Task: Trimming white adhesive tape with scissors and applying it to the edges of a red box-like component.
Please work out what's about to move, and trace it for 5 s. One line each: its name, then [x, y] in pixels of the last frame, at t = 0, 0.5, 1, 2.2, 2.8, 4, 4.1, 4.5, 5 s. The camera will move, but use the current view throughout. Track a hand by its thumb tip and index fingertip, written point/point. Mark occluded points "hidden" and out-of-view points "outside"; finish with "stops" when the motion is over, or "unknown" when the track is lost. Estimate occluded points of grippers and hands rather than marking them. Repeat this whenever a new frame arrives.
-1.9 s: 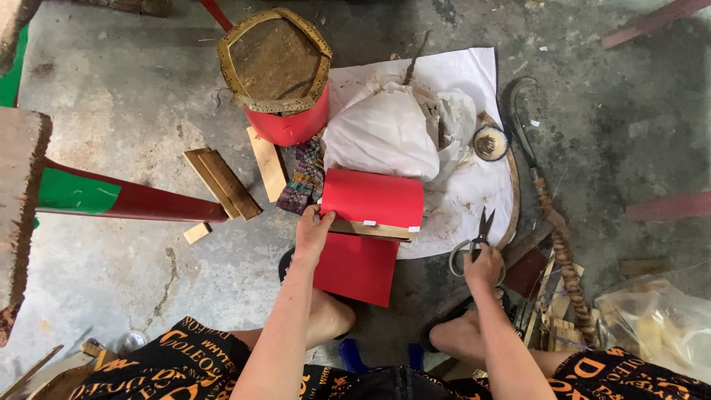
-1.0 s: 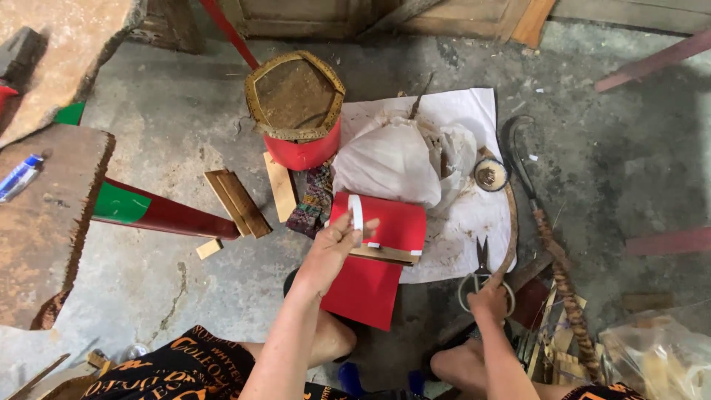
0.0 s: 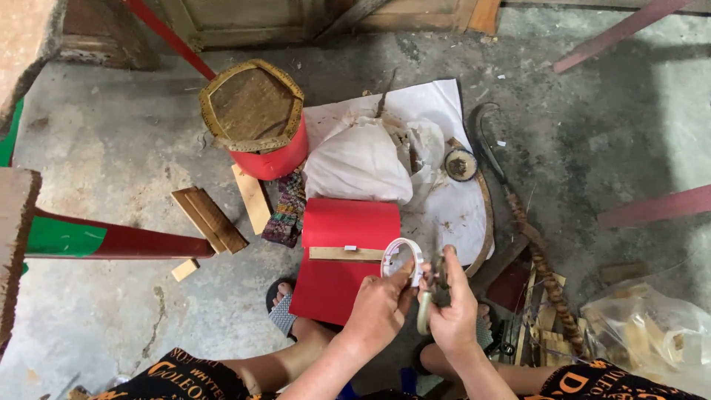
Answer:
metal scissors: [433, 283] [429, 283] [487, 254] [425, 307] [427, 307] [433, 293] [431, 291] [424, 288] [423, 284]
roll of white tape: [402, 261] [395, 262] [374, 264] [376, 261] [381, 262] [240, 229] [239, 238] [231, 161] [258, 121]
small piece of white tape: hidden hidden hidden hidden [408, 251] [417, 234] [416, 235] [408, 237] [400, 241]
left hand: [410, 289]/[416, 257] [401, 288]/[416, 256] [385, 269]/[393, 262] [384, 259]/[392, 260] [387, 263]/[394, 260] [258, 240]/[221, 216] [249, 250]/[236, 229] [249, 182]/[249, 178] [296, 155]/[296, 141]
right hand: [421, 291]/[450, 251] [420, 294]/[441, 248] [456, 280]/[471, 240] [412, 320]/[416, 279] [414, 318]/[418, 279] [419, 301]/[435, 264] [418, 301]/[433, 265] [413, 300]/[425, 264] [414, 295]/[427, 265]

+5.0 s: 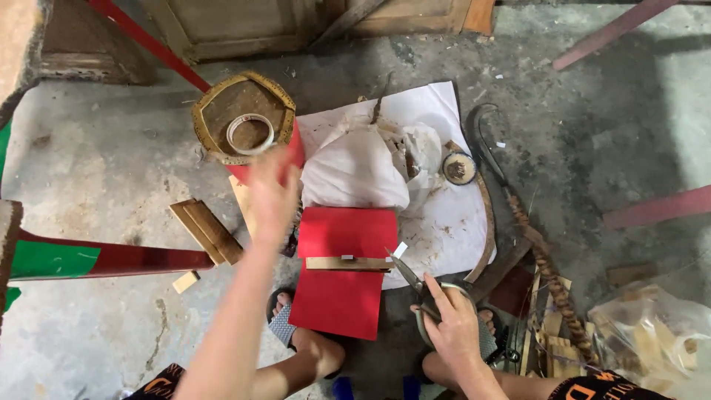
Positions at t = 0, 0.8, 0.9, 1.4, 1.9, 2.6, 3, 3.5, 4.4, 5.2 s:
metal scissors: [424, 294] [412, 307] [402, 312] [429, 278] [405, 295] [411, 292] [428, 271] [413, 282] [500, 269] [487, 264]
small piece of white tape: [400, 250] [387, 261] [379, 266] [415, 232] [365, 267] [357, 254] [421, 310] [418, 305] [346, 265] hidden
left hand: [291, 167]/[291, 154] [381, 264]/[382, 262] [379, 263]/[380, 262] [329, 247]/[331, 246] [365, 257]/[358, 247] [352, 251]/[353, 256] [420, 302]/[420, 306] [418, 298]/[416, 300] [346, 262]/[346, 261] [336, 266]/[331, 260]
right hand: [415, 305]/[428, 274] [409, 315]/[414, 283] [400, 322]/[406, 290] [425, 288]/[435, 258] [412, 299]/[406, 276] [404, 302]/[400, 280] [435, 290]/[440, 260] [424, 284]/[420, 266] [499, 261]/[512, 263] [347, 259]/[344, 256]

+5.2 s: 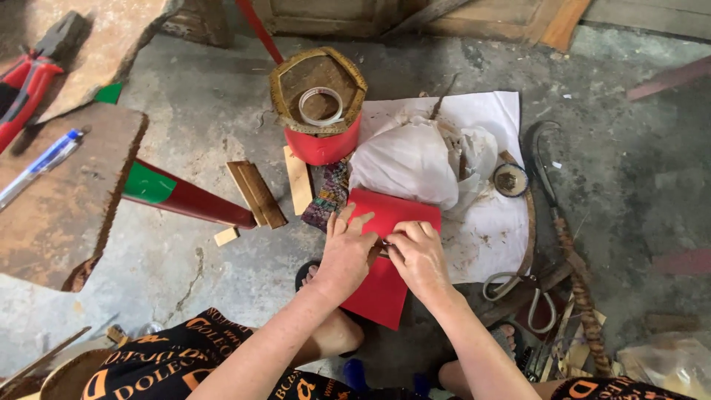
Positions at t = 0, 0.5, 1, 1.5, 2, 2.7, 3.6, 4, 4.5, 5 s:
small piece of white tape: hidden hidden [380, 221] [356, 232] stops
left hand: [377, 249]/[373, 243] [368, 241]/[365, 238] [343, 218]/[335, 213] [352, 225]/[355, 227] [353, 229]/[354, 226] [352, 229]/[355, 227] [354, 231]/[353, 230] [357, 228]/[353, 230] [363, 232]/[354, 229] [363, 233]/[354, 227]
right hand: [390, 245]/[388, 241] [379, 242]/[380, 240] [395, 225]/[394, 223] [366, 233]/[368, 231] [369, 236]/[370, 235] [369, 234]/[370, 234] [371, 235]/[370, 234] [370, 234]/[369, 233] [369, 235]/[369, 234] [377, 233]/[374, 230]

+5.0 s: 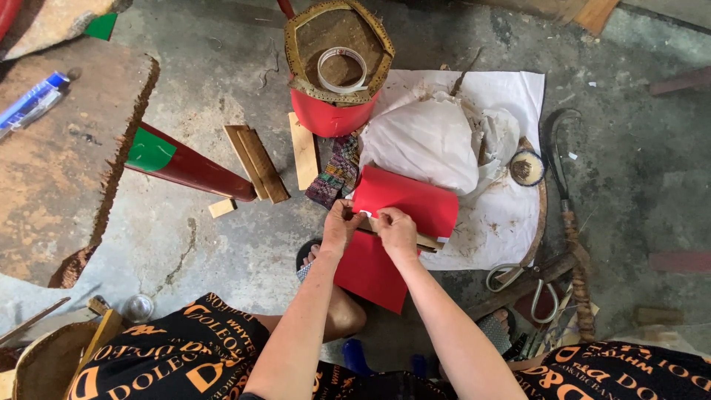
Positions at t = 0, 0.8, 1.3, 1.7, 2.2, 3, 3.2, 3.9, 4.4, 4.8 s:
left hand: [366, 213]/[357, 206] [365, 209]/[362, 200] [363, 204]/[364, 198] [364, 204]/[364, 200] [369, 207]/[366, 201] [356, 202]/[358, 191] [367, 216]/[358, 193] [366, 206]/[366, 200] stops
right hand: [382, 214]/[378, 211] [363, 297]/[372, 277] [395, 299]/[390, 293] [413, 275]/[415, 278] [435, 243]/[440, 240] [443, 228]/[444, 228] [442, 226]/[443, 227] [440, 228]/[440, 227] [448, 239]/[441, 234] [436, 244]/[436, 239]

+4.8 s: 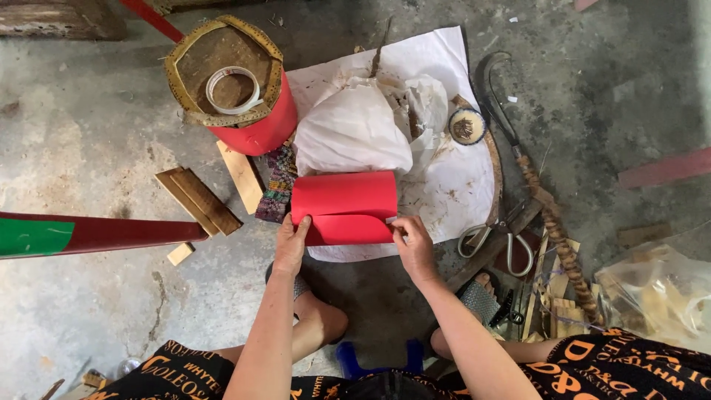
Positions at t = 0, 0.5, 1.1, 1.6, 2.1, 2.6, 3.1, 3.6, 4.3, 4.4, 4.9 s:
wooden box wrapped in loose red sheet: [344, 209] [344, 209] [342, 208] [343, 209] [343, 209] [344, 210] [342, 213] [335, 214] [327, 220] [326, 222] [328, 232]
left hand: [311, 214]/[310, 212] [310, 215]/[311, 212] [311, 215]/[311, 213] [310, 215]/[310, 212] [310, 214]/[308, 210] [303, 211]/[303, 209] [306, 213]/[298, 213] [400, 204]/[403, 203] [371, 219]/[380, 205] [369, 224]/[375, 214] [344, 231]/[343, 235]
right hand: [395, 230]/[392, 225] [393, 228]/[400, 218] [395, 228]/[395, 219] [391, 228]/[395, 224] [398, 226]/[397, 225] [386, 232]/[386, 229] [384, 246]/[387, 243] [373, 252]/[375, 248] [366, 262]/[366, 259] [363, 263]/[364, 261] [356, 263]/[358, 264]

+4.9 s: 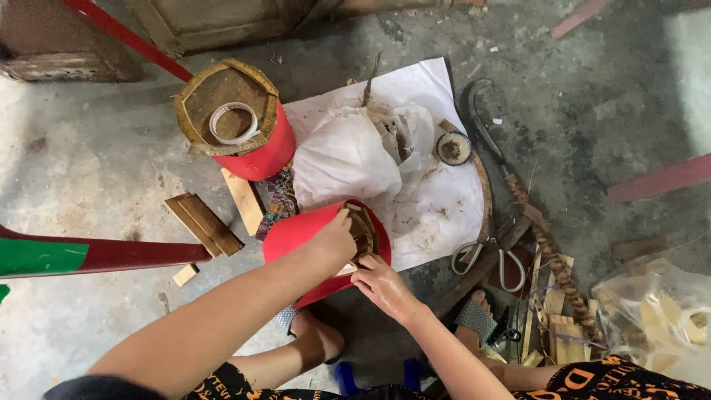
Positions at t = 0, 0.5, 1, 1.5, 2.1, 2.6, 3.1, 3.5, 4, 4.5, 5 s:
wooden box wrapped in loose red sheet: [324, 251] [359, 244] [397, 281] [378, 267] [364, 277] [368, 272] [371, 276] stops
small piece of white tape: hidden hidden [394, 243] [388, 232] [380, 210] [386, 211] [392, 211] [396, 212] stops
left hand: [340, 249]/[339, 254] [340, 261]/[345, 252] [384, 267]/[379, 267] [377, 252]/[359, 259] [375, 232]/[373, 235] [385, 227]/[359, 236] [387, 231]/[401, 226] [394, 234]/[386, 244] [392, 235]/[380, 243] [391, 232]/[385, 237] [394, 227]/[380, 241]
right hand: [352, 281]/[353, 281] [377, 269]/[377, 272] [480, 218]/[471, 225] [462, 206]/[451, 211] [383, 223]/[379, 215] [390, 210]/[387, 202] [396, 207]/[388, 207] [401, 209]/[399, 212] stops

